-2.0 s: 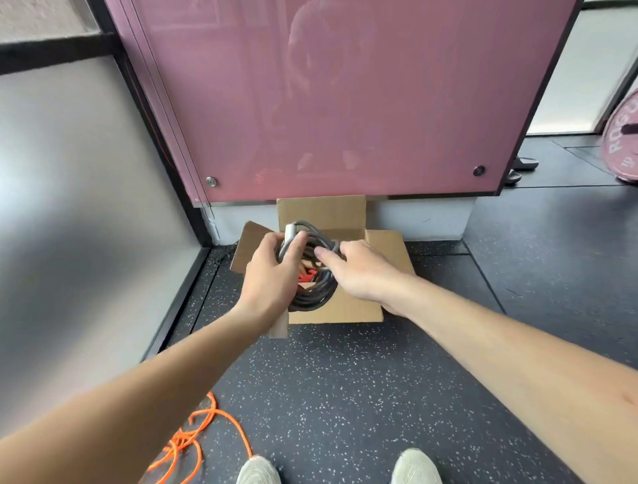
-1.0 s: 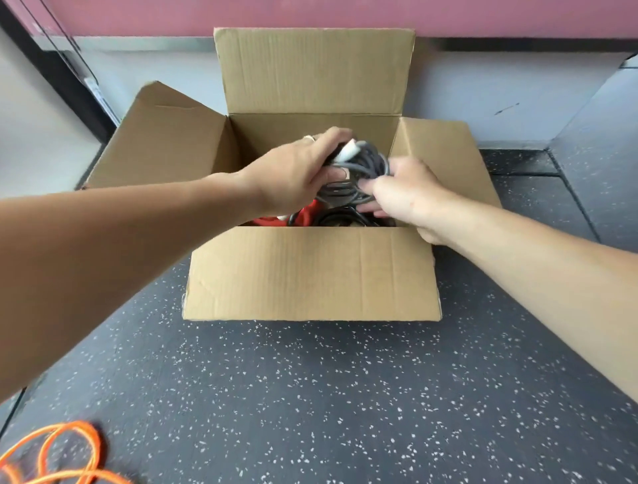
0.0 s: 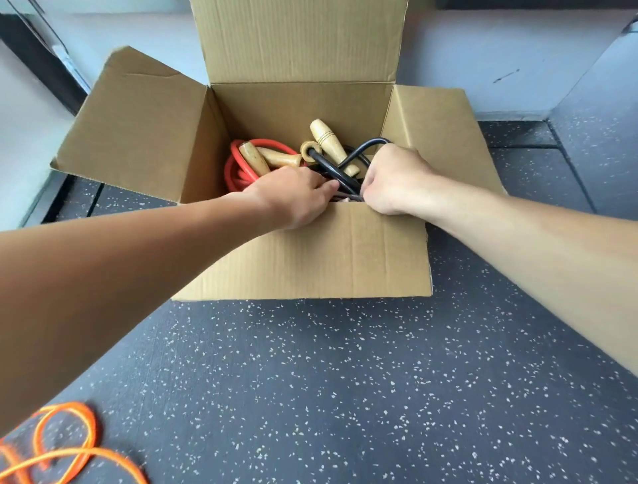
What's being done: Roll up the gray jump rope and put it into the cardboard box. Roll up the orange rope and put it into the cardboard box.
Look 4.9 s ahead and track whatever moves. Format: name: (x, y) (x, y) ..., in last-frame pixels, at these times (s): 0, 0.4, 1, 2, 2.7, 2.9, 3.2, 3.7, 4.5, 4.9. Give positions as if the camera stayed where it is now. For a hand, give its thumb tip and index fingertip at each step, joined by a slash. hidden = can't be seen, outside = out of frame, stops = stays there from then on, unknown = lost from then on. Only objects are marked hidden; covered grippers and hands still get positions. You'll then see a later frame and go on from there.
orange rope: (62, 449) (62, 449) outside hidden hidden hidden hidden hidden hidden hidden
left hand: (336, 176)/(328, 193) (241, 277)/(247, 291) (152, 477)/(153, 463) unknown
right hand: (373, 185)/(367, 183) (315, 229)/(280, 236) (243, 429)/(213, 455) unknown

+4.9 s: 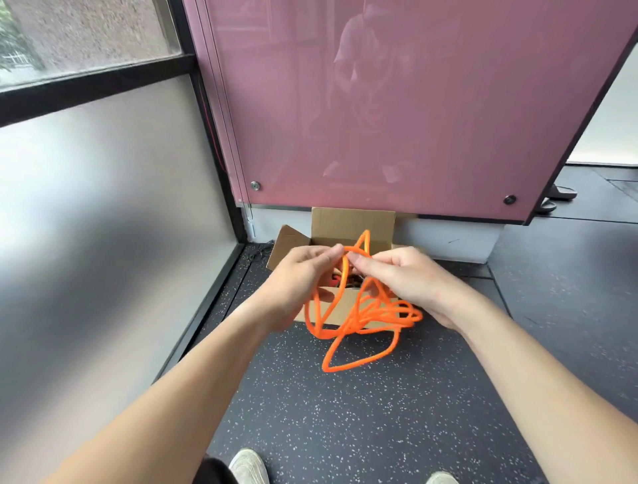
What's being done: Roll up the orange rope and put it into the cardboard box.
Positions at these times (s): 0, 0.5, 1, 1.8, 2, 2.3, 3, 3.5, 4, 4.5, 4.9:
orange rope: (359, 311) (323, 304) (354, 286) (378, 263) (381, 267) (371, 278) (339, 276) (349, 265) (345, 301) (299, 319) (327, 280)
left hand: (343, 246)/(351, 272) (230, 215)/(240, 229) (286, 239)/(281, 231) (258, 204)/(261, 214) (280, 249)/(280, 252) (347, 248)/(345, 234) (243, 229)/(254, 227) (265, 207)/(236, 220) (306, 236)/(286, 231) (283, 222)/(250, 226) (321, 253)/(308, 229)
right hand: (346, 259)/(359, 287) (400, 335)/(366, 325) (374, 217)/(381, 239) (434, 189)/(450, 222) (438, 190)/(442, 230) (376, 209)/(369, 243) (411, 219)/(446, 235) (453, 209)/(480, 233) (345, 295)/(329, 254) (300, 358)/(296, 299) (339, 258)/(339, 257)

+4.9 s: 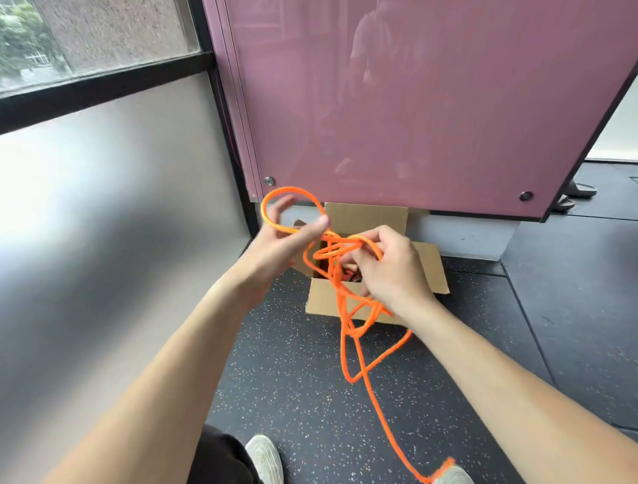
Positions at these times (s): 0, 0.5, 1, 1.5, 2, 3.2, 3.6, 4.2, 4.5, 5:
orange rope: (344, 269) (356, 264) (387, 263) (331, 278) (359, 272) (339, 293) (358, 269) (373, 269) (396, 286) (389, 260)
left hand: (340, 243)/(327, 220) (317, 216)/(321, 230) (321, 211)/(303, 224) (263, 215)/(255, 226) (307, 258)/(282, 257) (346, 292)/(357, 277) (315, 226)/(324, 231) (276, 227)/(270, 228) (377, 308)/(374, 298) (358, 248)/(355, 232)
right hand: (355, 249)/(355, 248) (384, 209)/(377, 219) (430, 199)/(454, 215) (343, 305)/(345, 313) (388, 232)/(372, 239) (387, 271)/(375, 275) (400, 263)/(432, 259) (440, 250)/(461, 242) (423, 246)/(454, 237) (464, 237)/(475, 228)

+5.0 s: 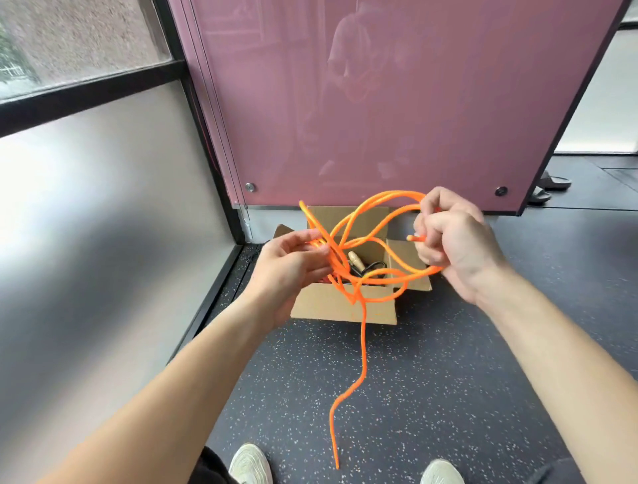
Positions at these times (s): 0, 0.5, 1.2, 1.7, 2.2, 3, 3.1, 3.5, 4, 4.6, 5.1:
orange rope: (357, 261) (343, 249) (343, 302) (365, 253) (415, 235) (378, 260) (374, 249) (362, 274) (336, 333) (346, 308) (347, 290)
left hand: (328, 251)/(325, 235) (324, 232)/(311, 223) (332, 246)/(339, 268) (171, 245)/(168, 239) (230, 258)/(235, 267) (329, 249)/(308, 274) (307, 235)/(288, 262) (324, 282)/(320, 236) (336, 240)/(344, 258) (335, 256)/(335, 245) (326, 246)/(322, 255)
right hand: (427, 236)/(435, 226) (360, 252)/(362, 245) (355, 254)/(362, 251) (414, 222)/(459, 251) (504, 194)/(495, 235) (481, 180)/(463, 220) (519, 180)/(494, 212) (421, 189)/(465, 230) (392, 258)/(374, 259) (331, 269)/(327, 275) (345, 259)/(339, 246)

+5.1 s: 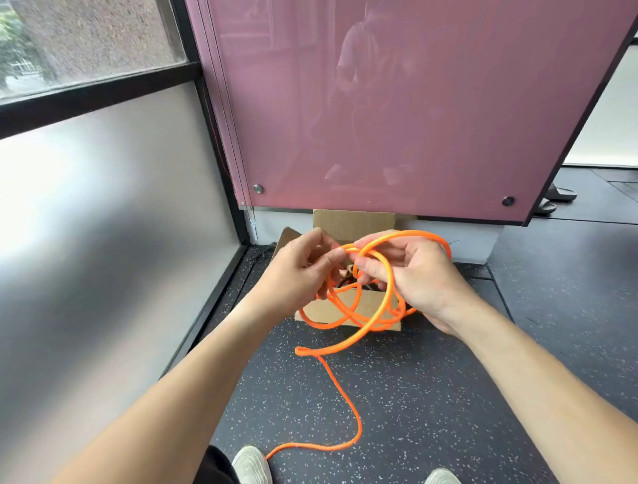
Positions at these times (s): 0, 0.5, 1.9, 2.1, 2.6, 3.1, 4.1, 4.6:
orange rope: (359, 294) (354, 282) (415, 330) (407, 328) (335, 285) (322, 300) (337, 321) (385, 416)
left hand: (339, 250)/(335, 259) (313, 236)/(312, 228) (416, 327)/(401, 297) (374, 285)/(380, 292) (309, 232)/(318, 232) (323, 243)/(328, 238) (247, 243)/(240, 256) (336, 233)/(306, 263)
right hand: (358, 263)/(353, 251) (366, 242)/(363, 235) (448, 234)/(441, 228) (413, 224)/(434, 228) (362, 266)/(363, 254) (333, 366)/(337, 257) (496, 190)/(493, 230) (490, 179)/(511, 226)

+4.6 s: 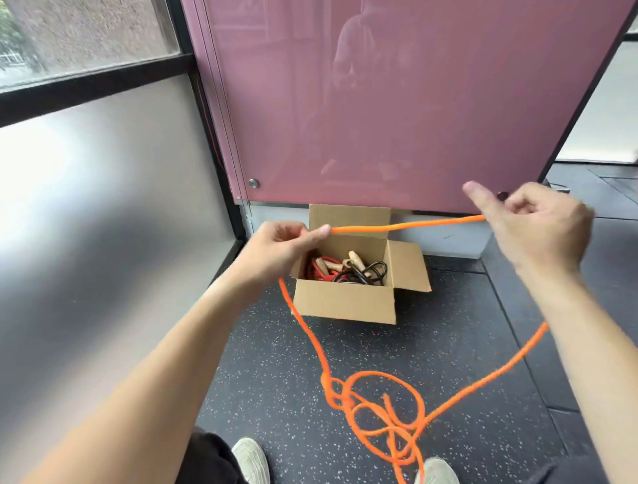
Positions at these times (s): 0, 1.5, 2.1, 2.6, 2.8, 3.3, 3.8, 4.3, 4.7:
orange rope: (379, 404) (333, 412) (334, 432) (297, 429) (300, 430) (298, 416) (320, 359) (335, 389) (335, 357)
left hand: (332, 226)/(302, 255) (339, 254)/(322, 281) (330, 221)/(308, 255) (293, 225)/(295, 254) (362, 254)/(352, 299) (252, 170)/(269, 190) (375, 240)/(366, 289) (229, 188)/(251, 204) (352, 255)/(345, 290)
right hand: (483, 172)/(504, 219) (473, 192)/(464, 226) (398, 211)/(395, 228) (319, 264)/(365, 288) (371, 204)/(409, 249) (292, 274)/(317, 306) (391, 191)/(418, 234) (304, 272)/(321, 309) (357, 222)/(385, 257)

